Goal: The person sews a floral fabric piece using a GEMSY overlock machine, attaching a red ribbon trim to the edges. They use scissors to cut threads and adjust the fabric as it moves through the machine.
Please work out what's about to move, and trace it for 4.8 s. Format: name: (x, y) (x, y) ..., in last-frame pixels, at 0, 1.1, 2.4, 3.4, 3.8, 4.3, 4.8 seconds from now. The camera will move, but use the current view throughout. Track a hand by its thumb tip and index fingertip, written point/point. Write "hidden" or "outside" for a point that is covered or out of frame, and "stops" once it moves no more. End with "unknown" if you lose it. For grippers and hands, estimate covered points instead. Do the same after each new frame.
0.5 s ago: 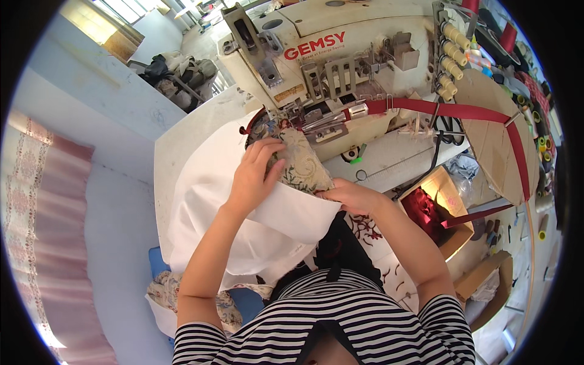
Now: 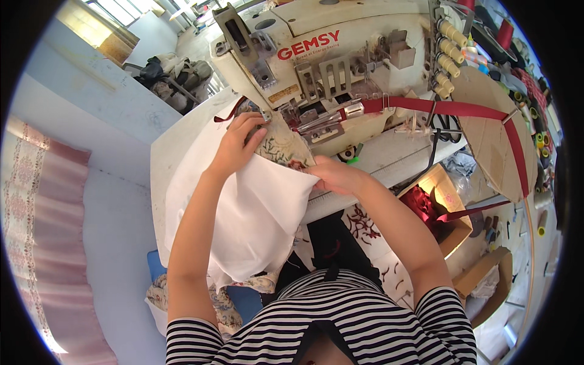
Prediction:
floral fabric piece with white lining: (251, 196) (262, 206) (258, 206) (244, 194) (253, 187) (244, 179) (247, 191)
left hand: (264, 134)/(265, 125) (287, 161)/(294, 146) (286, 258)/(287, 233) (264, 175)/(274, 168) (269, 144)/(275, 140) (282, 166)/(274, 164) (280, 165)/(284, 152)
right hand: (297, 170)/(285, 170) (312, 187)/(294, 179) (313, 190)/(302, 169) (320, 198)/(315, 201) (321, 193)/(312, 200) (307, 171)/(308, 180) (312, 192)/(301, 195)

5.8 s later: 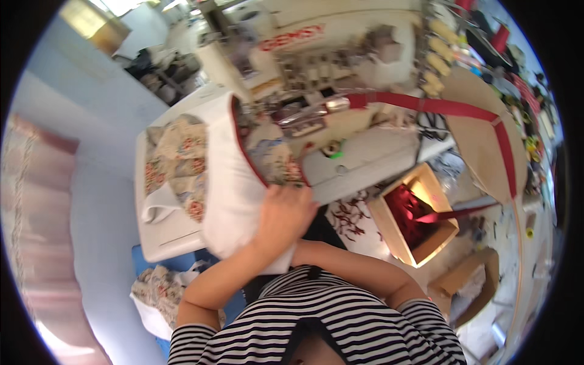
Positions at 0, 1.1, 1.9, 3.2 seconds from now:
floral fabric piece with white lining: (228, 178) (220, 184) (217, 185) (209, 174)
black-handled scissors: hidden (369, 235) (330, 205) (301, 247)
left hand: (304, 206)/(297, 199) (291, 194)/(291, 187) (292, 195)/(292, 187) (279, 160)/(281, 151)
right hand: (267, 254)/(259, 243) (364, 240)/(367, 224) (327, 221)/(336, 213) (287, 251)/(290, 252)

